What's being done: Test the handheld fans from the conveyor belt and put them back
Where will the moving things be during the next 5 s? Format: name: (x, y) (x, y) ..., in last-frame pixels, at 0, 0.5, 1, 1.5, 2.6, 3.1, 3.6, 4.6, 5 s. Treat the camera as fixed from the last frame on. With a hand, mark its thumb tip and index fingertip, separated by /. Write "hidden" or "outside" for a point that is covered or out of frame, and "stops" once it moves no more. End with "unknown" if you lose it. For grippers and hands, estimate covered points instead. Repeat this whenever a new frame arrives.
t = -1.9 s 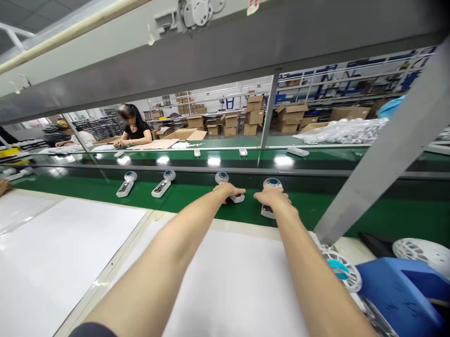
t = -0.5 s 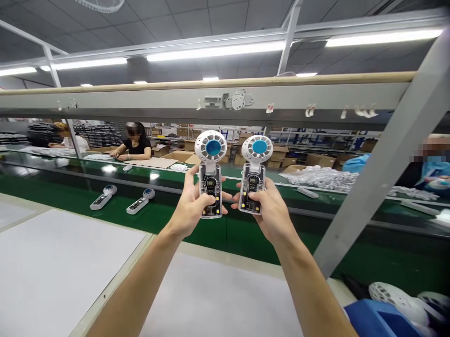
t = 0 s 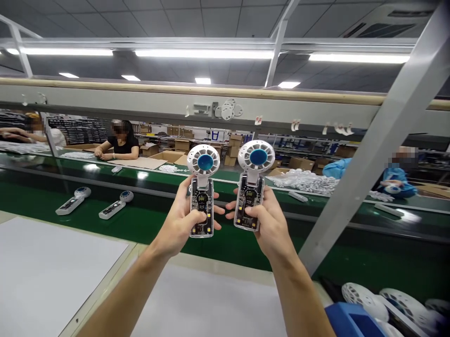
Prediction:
white handheld fan with teal center: (202, 191) (199, 197) (196, 200) (195, 203) (208, 210) (189, 219) (64, 257) (187, 220) (185, 225)
white handheld fan with teal center: (252, 185) (248, 192) (247, 196) (245, 197) (256, 197) (267, 210) (280, 226) (234, 235) (209, 228)
left hand: (209, 212)/(199, 176) (212, 216)/(201, 182) (210, 209)/(200, 182) (211, 209)/(201, 184) (217, 216)/(205, 187) (207, 209)/(195, 199) (152, 211)/(141, 215) (190, 219)/(186, 210) (234, 302)/(227, 306)
right hand: (244, 206)/(247, 188) (246, 207)/(247, 181) (246, 201)/(248, 177) (244, 201)/(248, 175) (249, 201)/(254, 174) unknown

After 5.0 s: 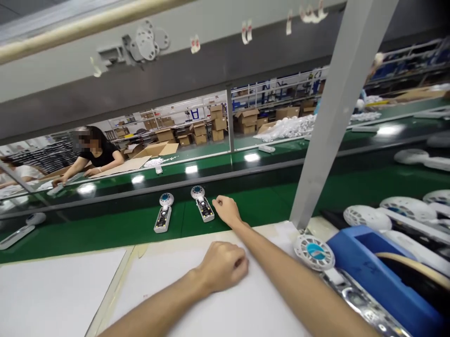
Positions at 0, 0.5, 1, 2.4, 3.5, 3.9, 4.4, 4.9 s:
right hand: (212, 199)/(216, 205) (212, 197)/(217, 204) (214, 197)/(217, 203) (213, 196)/(217, 204) (213, 197)/(217, 204) (214, 197)/(217, 203) (227, 182)/(227, 184) (236, 185)/(247, 166)

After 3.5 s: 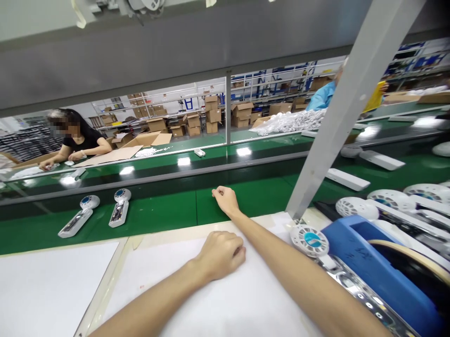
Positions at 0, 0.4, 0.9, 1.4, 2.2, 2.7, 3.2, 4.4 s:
white handheld fan with teal center: (339, 177) (339, 177) (339, 177) (339, 177) (339, 177) (251, 188) (233, 190) (134, 128)
right hand: (210, 189)/(214, 196) (211, 189)/(214, 196) (225, 174)/(225, 176) (234, 178)/(246, 159) (240, 184)/(249, 164) (248, 174)/(255, 160) (240, 173)/(242, 176) (208, 158)/(199, 138)

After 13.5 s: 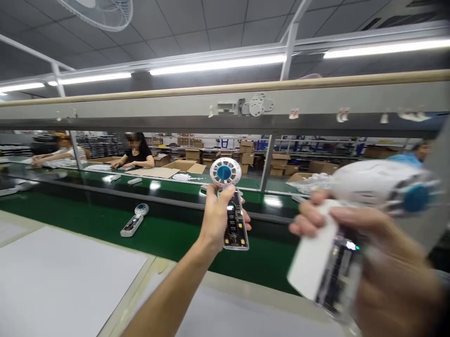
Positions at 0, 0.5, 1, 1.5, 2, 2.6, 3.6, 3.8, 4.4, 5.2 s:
white handheld fan with teal center: (231, 203) (209, 198) (201, 207) (221, 218) (203, 233) (138, 229) stops
white handheld fan with teal center: (355, 234) (312, 225) (282, 220) (265, 240) (174, 227) stops
white handheld fan with teal center: (345, 265) (345, 265) (345, 265) (345, 265) (335, 272) (306, 246) (154, 193) (155, 190) (196, 184) (277, 188)
white handheld fan with teal center: outside outside outside outside outside outside (318, 256) (305, 245) (251, 200) (288, 199)
left hand: (235, 184)/(227, 190) (227, 188)/(219, 194) (217, 197)/(206, 191) (225, 210)/(214, 194) (206, 222)/(200, 209) (246, 226)/(237, 210) (202, 182)/(203, 180) (209, 186)/(211, 182) (231, 198)/(226, 176) (251, 209)/(236, 176)

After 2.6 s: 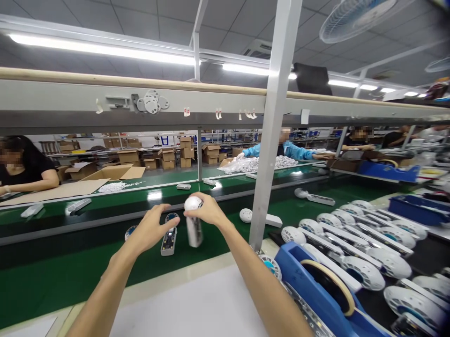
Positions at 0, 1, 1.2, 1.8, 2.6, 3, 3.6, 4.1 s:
white handheld fan with teal center: (194, 220) hidden hidden hidden (81, 191) (83, 194) hidden hidden
white handheld fan with teal center: (260, 218) (229, 221) (219, 218) (149, 198) (133, 188) (130, 190) (142, 189) (149, 187)
left hand: (178, 218)/(171, 206) (114, 190)/(116, 187) (124, 193)/(126, 188) (142, 200)/(141, 178) (158, 205)/(149, 175) (159, 207)/(151, 177) (158, 211)/(147, 177) (155, 204)/(149, 178)
right hand: (184, 215)/(189, 201) (228, 215)/(232, 213) unknown

